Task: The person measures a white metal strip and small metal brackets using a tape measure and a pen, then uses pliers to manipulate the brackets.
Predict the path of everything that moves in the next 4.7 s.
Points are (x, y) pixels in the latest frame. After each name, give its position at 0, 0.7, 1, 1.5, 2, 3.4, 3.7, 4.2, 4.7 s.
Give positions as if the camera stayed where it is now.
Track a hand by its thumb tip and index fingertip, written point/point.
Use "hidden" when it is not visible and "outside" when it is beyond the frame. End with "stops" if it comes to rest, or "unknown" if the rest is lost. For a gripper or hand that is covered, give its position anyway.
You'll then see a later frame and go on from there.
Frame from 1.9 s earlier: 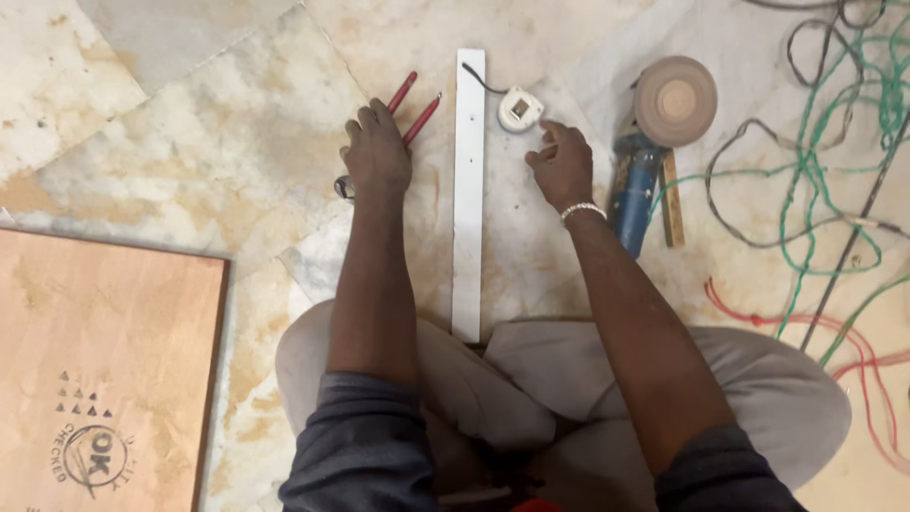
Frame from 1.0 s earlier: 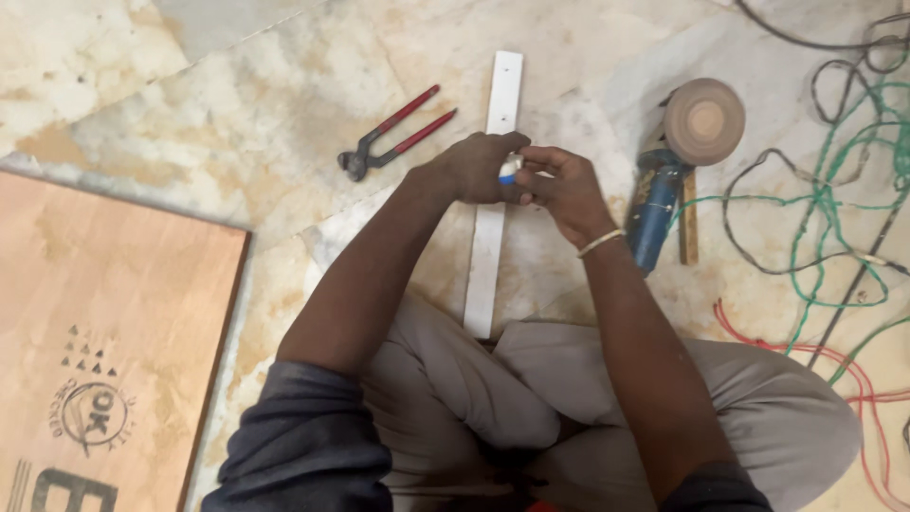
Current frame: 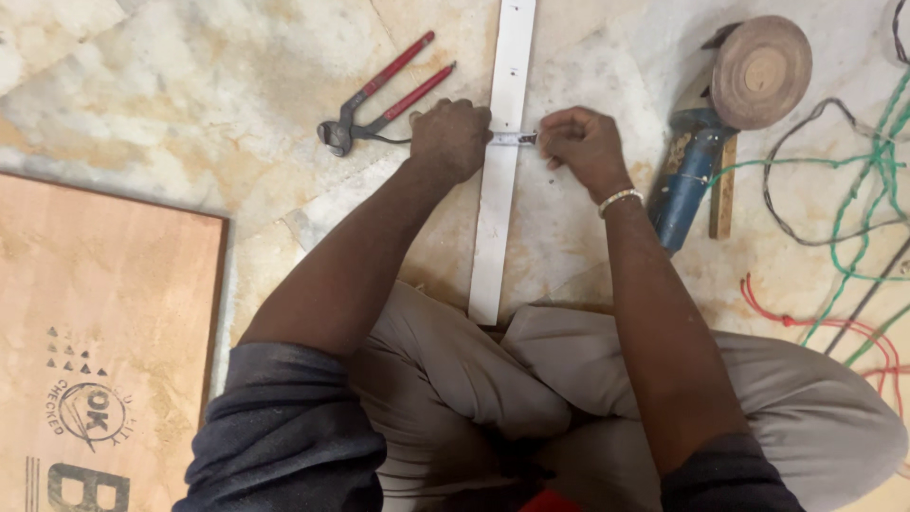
white and blue tape measure: (495, 138) (501, 143) (503, 148) (503, 151) (505, 153) (511, 156) stops
left hand: (488, 136)/(480, 132) (489, 145)/(480, 140) (486, 149)/(483, 141) (483, 156)/(482, 145) (483, 157)/(481, 149) (488, 155)/(491, 146) stops
right hand: (546, 141)/(545, 126) (560, 177)/(561, 175) (548, 167)/(545, 167) (530, 148)/(528, 147) (550, 153)/(551, 147) (528, 158)/(531, 157) (530, 164)/(530, 162) stops

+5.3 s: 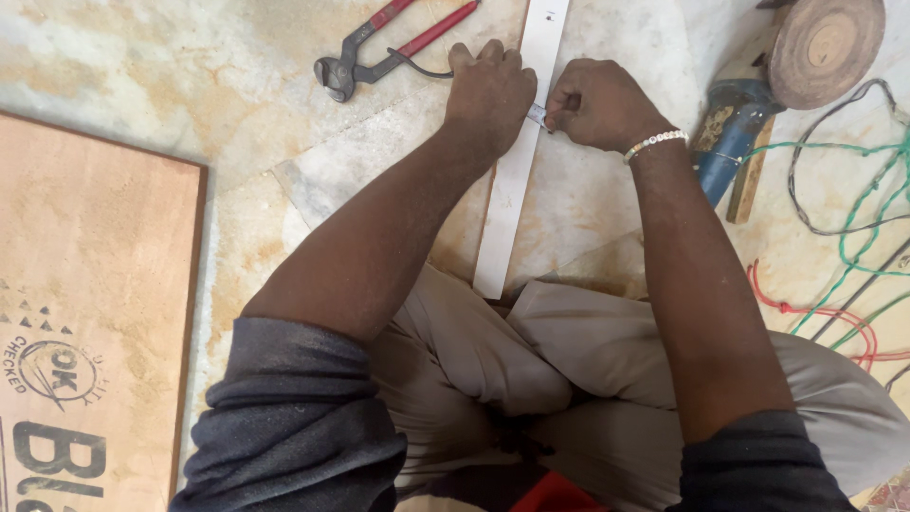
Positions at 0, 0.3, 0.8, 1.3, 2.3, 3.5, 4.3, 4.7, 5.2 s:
right hand: (558, 120)/(556, 119) (552, 120)/(555, 117) (558, 116)/(556, 106) (547, 119)/(553, 114) (584, 123)/(586, 111) (553, 123)/(559, 111) (553, 118)/(557, 109) stops

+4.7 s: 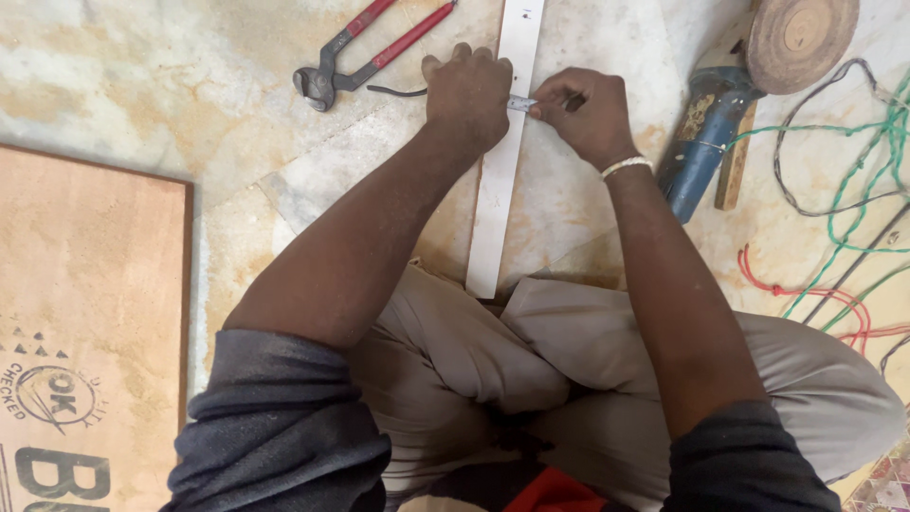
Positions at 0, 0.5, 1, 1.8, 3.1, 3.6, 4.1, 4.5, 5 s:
white and blue tape measure: (518, 104) (516, 96) (520, 86) (578, 60) (594, 56) (601, 57) (614, 60) (615, 63) (621, 58)
left hand: (492, 103)/(496, 87) (493, 105)/(491, 88) (513, 88)/(500, 81) (575, 62)/(573, 59) (591, 69)/(589, 54) (595, 64)/(607, 49) (588, 76)/(631, 49) (601, 71)/(631, 51) (600, 73)/(632, 45)
right hand: (533, 110)/(539, 100) (535, 111)/(535, 106) (552, 114)/(551, 104) (597, 72)/(609, 56) (615, 59)/(622, 51) (598, 73)/(608, 62) (591, 79)/(612, 70) (614, 77)/(629, 66) (609, 79)/(626, 67)

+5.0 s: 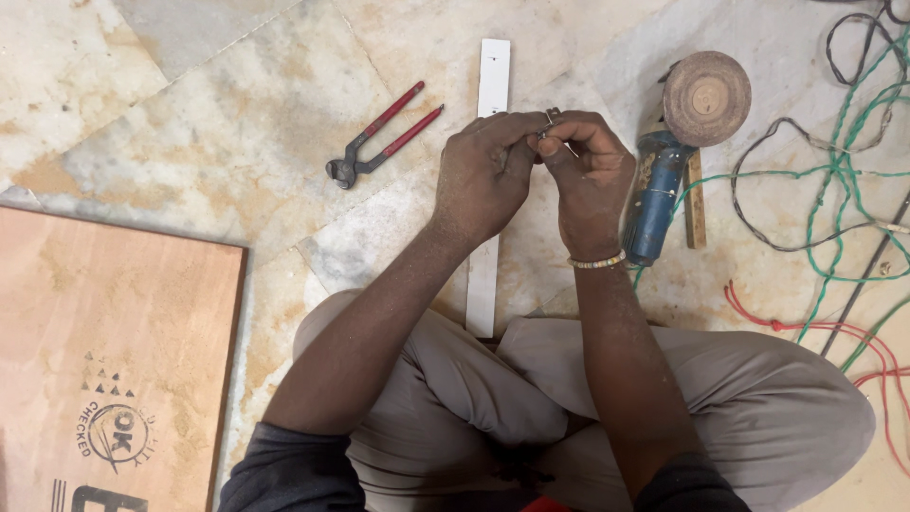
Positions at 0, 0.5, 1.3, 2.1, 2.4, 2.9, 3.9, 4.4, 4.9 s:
white and blue tape measure: (543, 129) (541, 132) (536, 129) (542, 127) (544, 131) (544, 129) (514, 168) (518, 171) (477, 199)
left hand: (531, 140)/(547, 121) (531, 136)/(545, 121) (532, 133)/(541, 118) (530, 135)/(540, 121) (533, 136)/(542, 120) (539, 135)/(545, 121) (523, 135)/(530, 125) (528, 136)/(532, 127) (511, 185)/(504, 173)
right hand: (540, 143)/(549, 134) (543, 140)/(554, 131) (544, 139)/(549, 133) (540, 144)/(550, 136) (542, 144)/(552, 134) (545, 137)/(559, 130) (549, 137)/(556, 129) (536, 150)/(549, 136) (662, 93)/(667, 91)

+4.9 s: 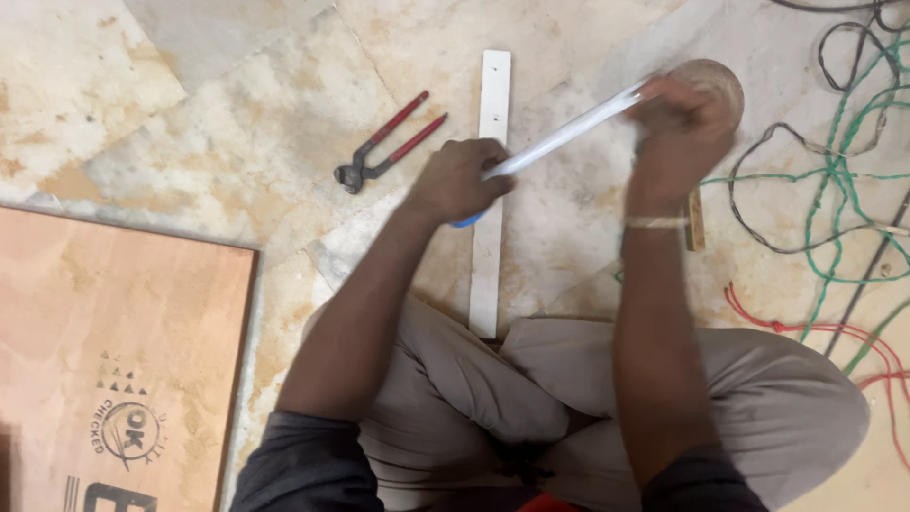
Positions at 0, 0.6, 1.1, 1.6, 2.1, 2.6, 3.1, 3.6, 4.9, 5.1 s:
white and blue tape measure: (476, 196) (484, 219) (574, 139) (569, 160) (584, 157) (598, 163) (602, 167) (600, 168) stops
left hand: (509, 182)/(503, 171) (530, 175)/(532, 159) (570, 148)/(569, 143) (577, 165)/(578, 158) (583, 168)/(578, 155) (587, 174)/(587, 163) (587, 185)/(589, 162) stops
right hand: (653, 87)/(658, 86) (580, 131)/(582, 129) (594, 136)/(612, 126) (599, 178)/(618, 170) (596, 178)/(604, 169) (601, 177)/(659, 165) (602, 187)/(652, 168) (602, 186)/(624, 157) (597, 176)/(629, 182) (599, 175)/(634, 181)

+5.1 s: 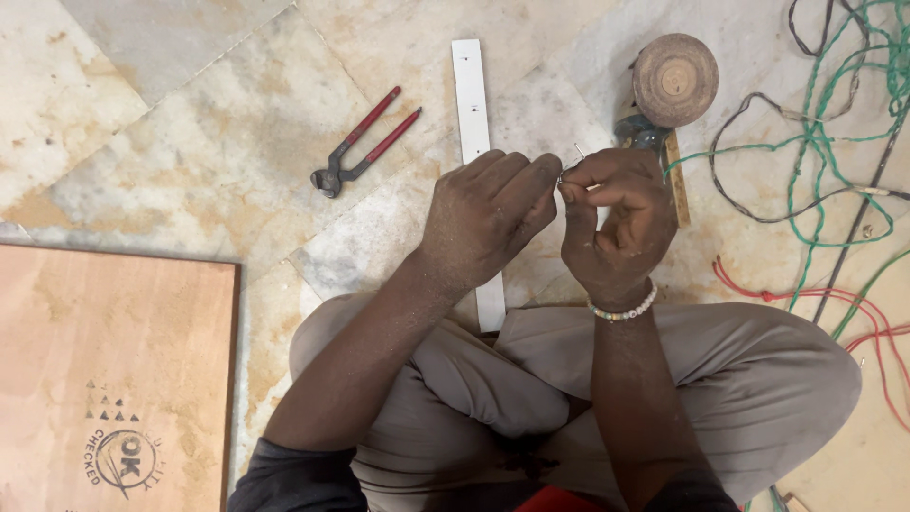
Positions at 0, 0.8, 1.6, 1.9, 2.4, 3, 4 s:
white and blue tape measure: (560, 176) (564, 172) (545, 185) (534, 184) (531, 181) (542, 175) (474, 142)
left hand: (550, 193)/(553, 165) (550, 197)/(552, 175) (552, 190)/(546, 178) (550, 188)/(546, 178) (544, 181)/(539, 172) (547, 181)/(546, 171) (487, 130)/(489, 133)
right hand: (564, 178)/(599, 183) (559, 178)/(579, 161) (564, 182)/(570, 177) (562, 172)/(556, 177) (560, 171)/(559, 170) (560, 176)/(571, 173) (589, 186)/(602, 180)

